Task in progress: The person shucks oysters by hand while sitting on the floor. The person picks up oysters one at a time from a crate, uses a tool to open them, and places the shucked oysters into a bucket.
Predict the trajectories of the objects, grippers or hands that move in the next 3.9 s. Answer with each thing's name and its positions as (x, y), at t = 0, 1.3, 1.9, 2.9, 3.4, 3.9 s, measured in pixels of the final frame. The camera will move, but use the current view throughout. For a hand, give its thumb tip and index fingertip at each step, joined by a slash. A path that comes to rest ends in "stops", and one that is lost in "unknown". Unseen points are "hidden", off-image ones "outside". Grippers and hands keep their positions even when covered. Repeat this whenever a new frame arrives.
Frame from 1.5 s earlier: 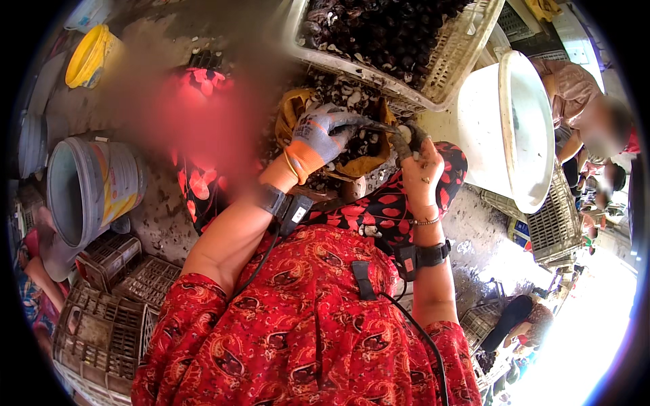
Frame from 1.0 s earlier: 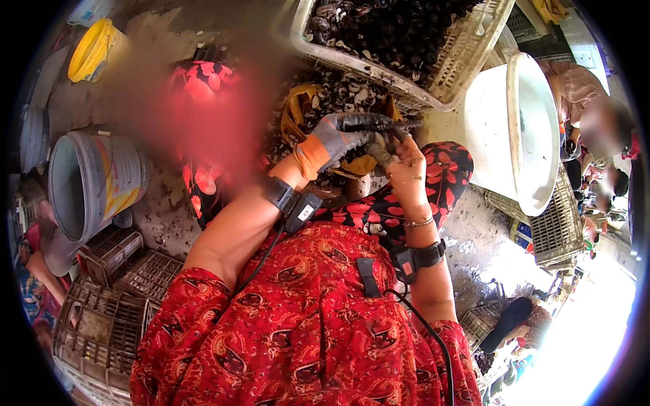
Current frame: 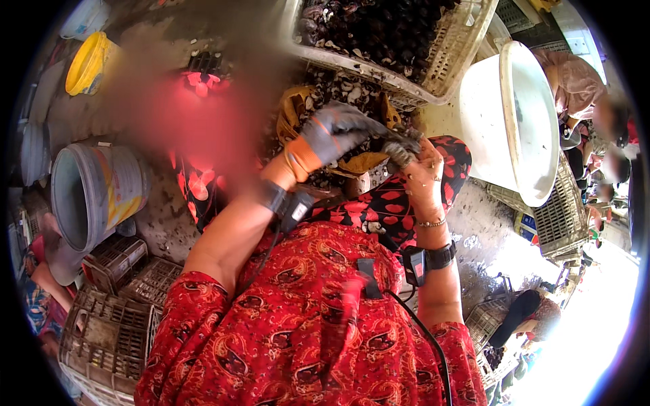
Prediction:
small knife with dark handle: (386, 133) (353, 114) (346, 106) (372, 120) (367, 120) (375, 120)
dark-shelled oyster with pale flesh: (400, 141) (386, 139) (394, 137) (381, 137) stops
left hand: (364, 134)/(373, 123) (351, 123)/(358, 113) (343, 119)/(350, 108) (360, 130)/(367, 118) (356, 129)/(364, 118) (363, 130)/(368, 121)

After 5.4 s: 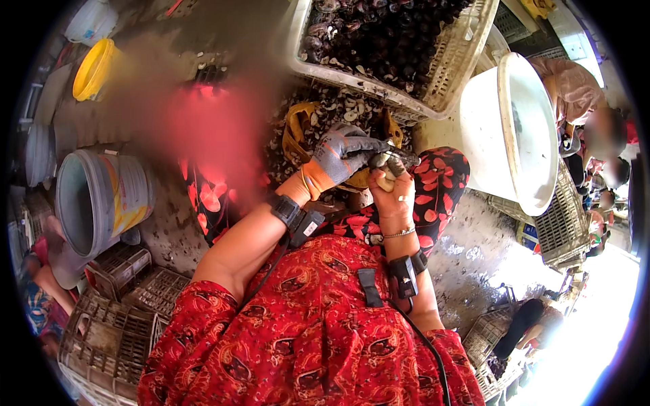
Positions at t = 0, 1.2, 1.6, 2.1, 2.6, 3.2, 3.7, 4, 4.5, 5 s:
small knife with dark handle: (384, 148) (337, 108) (337, 107) (368, 123) (348, 119) (378, 144) (394, 155) (355, 118) (353, 118) (373, 134)
dark-shelled oyster with pale flesh: hidden hidden hidden (374, 146) (388, 145) (393, 150) (397, 148) (394, 150) (401, 142) (408, 137)
left hand: (367, 151)/(377, 143) (332, 119)/(333, 110) (331, 116)/(329, 109) (357, 137)/(364, 128) (342, 130)/(345, 121) (367, 152)/(375, 138) (374, 159)/(384, 148) (348, 130)/(352, 117) (348, 130)/(351, 117) (353, 139)/(366, 127)
right hand: (393, 158)/(391, 148) (382, 70)/(380, 56) (373, 70)/(365, 58) (366, 159)/(371, 136) (377, 155)/(382, 139) (383, 163)/(385, 148) (386, 161)/(389, 143) (385, 161)/(390, 141) (391, 156)/(400, 135) (403, 149)/(414, 130)

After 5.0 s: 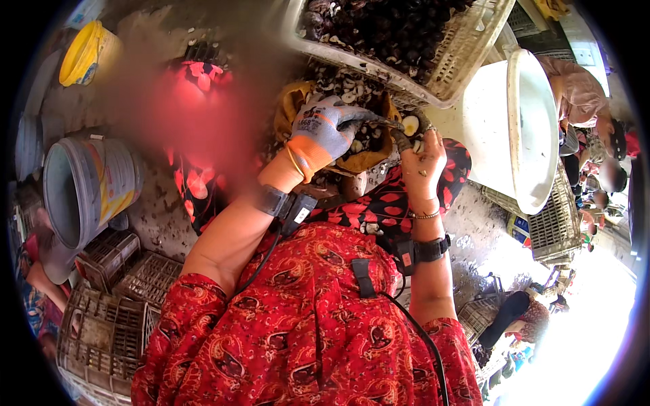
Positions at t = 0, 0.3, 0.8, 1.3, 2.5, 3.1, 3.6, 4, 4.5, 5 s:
small knife with dark handle: (374, 120) (368, 124) (379, 124) (381, 124) (365, 130) (372, 115) (348, 106) (362, 107) (378, 120) (372, 119)
dark-shelled oyster with pale flesh: (410, 125) (403, 128) (384, 134) (398, 136) (370, 157) (391, 135) (398, 134) (390, 131) stops
left hand: (353, 123)/(368, 111) (357, 132)/(362, 122) (373, 138)/(375, 123) (362, 131)/(367, 118) (352, 131)/(364, 120) (354, 124)/(367, 115) (336, 112)/(342, 104) (348, 116)/(360, 106) (367, 137)/(377, 128) (355, 123)/(364, 115)
right hand: (404, 137)/(417, 118) (399, 141)/(409, 122) (371, 154)/(378, 140) (384, 144)/(388, 129) (383, 174)/(374, 145) (382, 152)/(389, 131) (400, 139)/(395, 123) (402, 140)/(392, 131) (400, 136)/(399, 122) (394, 141)/(396, 129)

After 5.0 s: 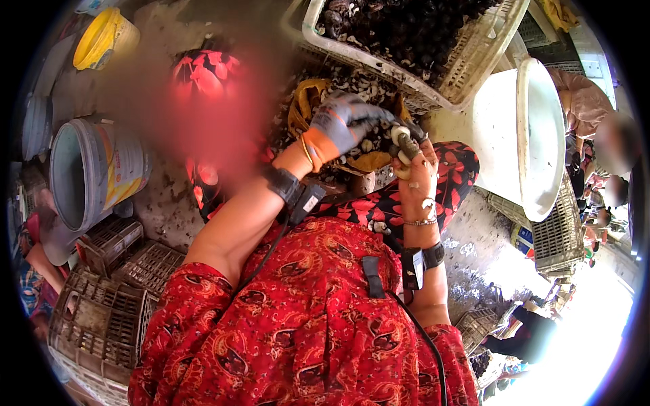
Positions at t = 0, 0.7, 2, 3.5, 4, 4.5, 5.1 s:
small knife with dark handle: (388, 119) (387, 124) (389, 118) (376, 125) (359, 104) (367, 102) (366, 96)
left hand: (371, 122)/(381, 114) (381, 130)/(392, 119) (371, 126)/(379, 118) (367, 131)/(373, 122) (348, 112)/(349, 106) (359, 109)/(360, 101) (358, 105)/(359, 98)
right hand: (407, 143)/(410, 131) (413, 141)/(406, 132) (410, 144)/(404, 133) (400, 147)/(402, 131) (414, 123)/(411, 114) (422, 34)/(433, 28) (430, 55)/(428, 51)

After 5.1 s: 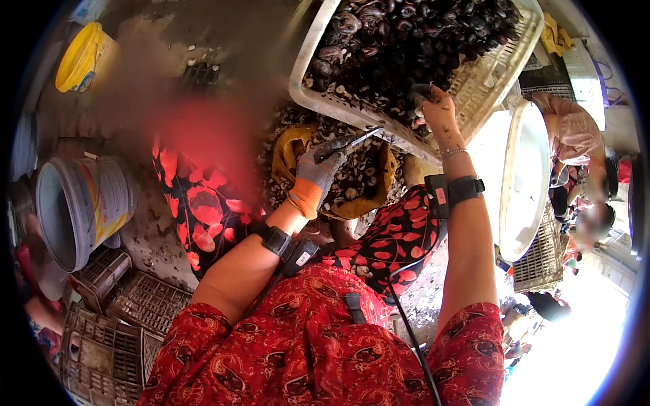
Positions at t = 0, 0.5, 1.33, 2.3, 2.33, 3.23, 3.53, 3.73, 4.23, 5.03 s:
small knife with dark handle: (349, 143) (352, 144) (364, 150) (386, 191) (386, 186) (348, 156) (386, 180) (369, 160) (355, 156) (362, 170)
dark-shelled oyster with pale flesh: hidden hidden (367, 176) (394, 191) (393, 192) (385, 196) (378, 187) (371, 187) (400, 191) (400, 182)
left hand: (342, 154)/(342, 144) (342, 156)/(343, 145) (354, 167)/(362, 159) (368, 192)/(377, 183) (361, 185)/(369, 176) (350, 174)/(359, 164) (375, 193)/(381, 174) (361, 180)/(368, 168) (354, 174)/(361, 158) (349, 176)/(355, 166)
right hand: (416, 95)/(414, 89) (383, 81)/(391, 63) (371, 195)/(375, 176) (387, 205)/(393, 189) (384, 205)/(390, 187) (373, 208)/(383, 184) (365, 202)/(373, 183) (358, 197)/(369, 180) (385, 204)/(390, 184) (389, 190)/(403, 175)

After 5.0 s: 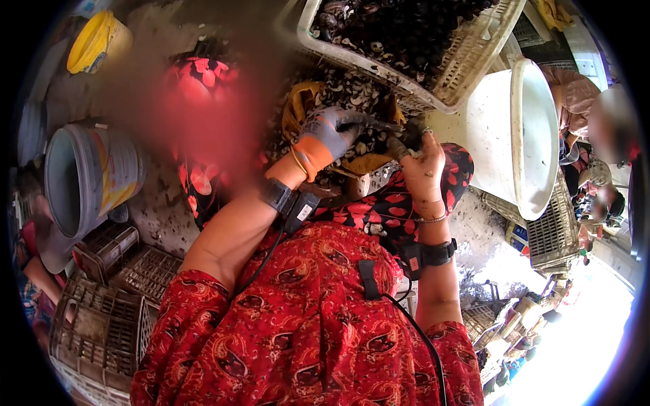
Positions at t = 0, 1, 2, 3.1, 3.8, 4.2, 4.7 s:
small knife with dark handle: (372, 123) (367, 110) (365, 102) (386, 121) (396, 130) (363, 112) (370, 114)
dark-shelled oyster with pale flesh: (410, 134) (397, 137) (407, 134) (400, 137) (397, 144) (397, 135) (397, 133)
left hand: (358, 129)/(364, 119) (360, 128)/(372, 115) (346, 115)/(355, 102) (370, 131)/(381, 121) (372, 129)/(382, 121) (365, 125)/(371, 114) (367, 129)/(375, 116)
right hand: (399, 142)/(413, 126) (391, 150)/(398, 130) (409, 142)/(404, 127) (411, 143)/(403, 135) (409, 144)/(403, 136) (410, 140)/(400, 132) (408, 138)/(400, 131)

